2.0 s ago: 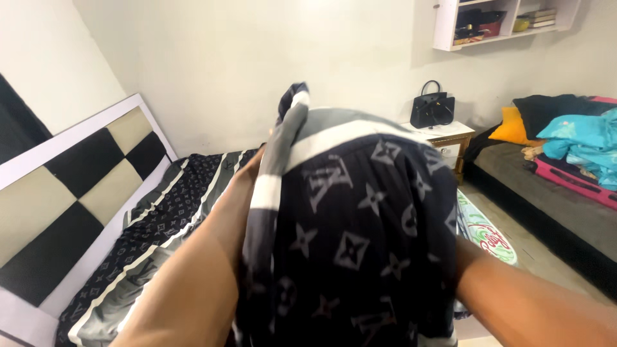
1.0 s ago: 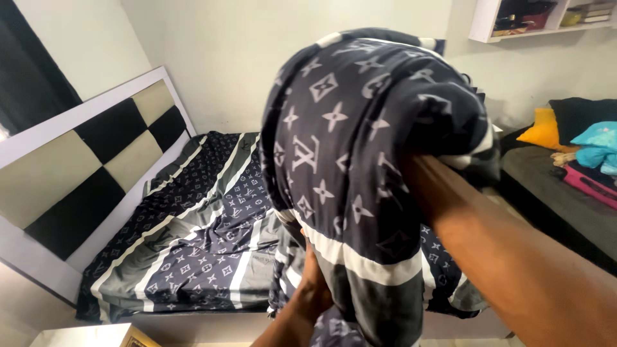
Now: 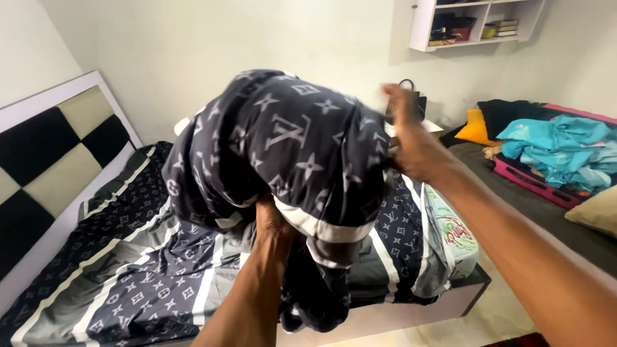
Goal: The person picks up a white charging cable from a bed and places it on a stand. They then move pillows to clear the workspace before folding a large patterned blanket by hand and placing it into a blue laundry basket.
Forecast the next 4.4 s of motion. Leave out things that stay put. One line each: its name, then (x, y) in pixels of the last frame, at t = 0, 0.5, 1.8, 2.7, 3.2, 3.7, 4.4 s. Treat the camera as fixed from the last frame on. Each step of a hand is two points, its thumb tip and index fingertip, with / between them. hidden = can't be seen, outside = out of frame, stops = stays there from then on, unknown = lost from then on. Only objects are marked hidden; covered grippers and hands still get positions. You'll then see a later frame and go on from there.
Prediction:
dark patterned blanket with grey and white stripes: (284, 169) (292, 197) (427, 195) (565, 198) outside outside outside
left hand: (263, 193)/(280, 183) (247, 202)/(257, 197) (485, 159)/(449, 117) (378, 174)/(403, 190) (525, 233)/(556, 255) outside outside
right hand: (363, 153)/(388, 90) (353, 146)/(343, 152) (432, 195)/(397, 210) (544, 196)/(482, 200) outside unknown

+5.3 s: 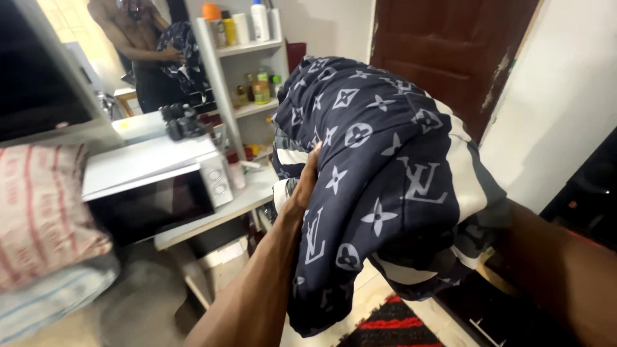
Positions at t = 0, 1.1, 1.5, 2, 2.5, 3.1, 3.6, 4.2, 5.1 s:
dark patterned blanket with grey and white stripes: (386, 183) (460, 113) (493, 85) (496, 93) (475, 90) (412, 108) (359, 100) (306, 112) (310, 120)
left hand: (315, 145)/(345, 140) (426, 87)/(428, 90) (485, 60)/(453, 63) (478, 85)/(472, 66) (467, 91)/(465, 92) (386, 110)/(385, 111) (341, 115)/(341, 113) (301, 121)/(297, 118) (322, 132)/(312, 131)
right hand: (414, 148)/(392, 153) (461, 93)/(445, 101) (457, 80)/(443, 87) (485, 69)/(470, 75) (492, 70)/(477, 76) (412, 85)/(408, 103) (360, 71)/(350, 69) (333, 23)/(325, 32) (373, 142)/(348, 127)

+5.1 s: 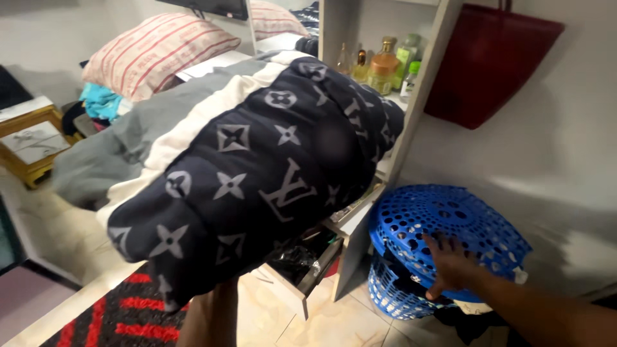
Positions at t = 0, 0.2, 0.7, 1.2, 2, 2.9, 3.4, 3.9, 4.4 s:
dark patterned blanket with grey and white stripes: (241, 169) (236, 173) (256, 172) (318, 165) (477, 179) (457, 201) (401, 174) (395, 175) (384, 189)
blue perforated laundry basket lid: (448, 231) (441, 225) (465, 230) (560, 220) outside (612, 167) (492, 184) (476, 206) (470, 206)
left hand: (218, 195)/(230, 184) (219, 197)/(231, 186) (234, 190)/(246, 181) (283, 161)/(295, 153) (434, 173)/(439, 176) (412, 199)/(412, 202) (409, 218)/(414, 214) (374, 207)/(401, 220) (370, 214)/(367, 224)
right hand: (429, 297)/(426, 234) (421, 283)/(417, 233) (452, 221)/(464, 191) (610, 190)/(606, 175) outside outside (440, 174)/(469, 146) (412, 221)/(433, 190) (398, 215)/(424, 185)

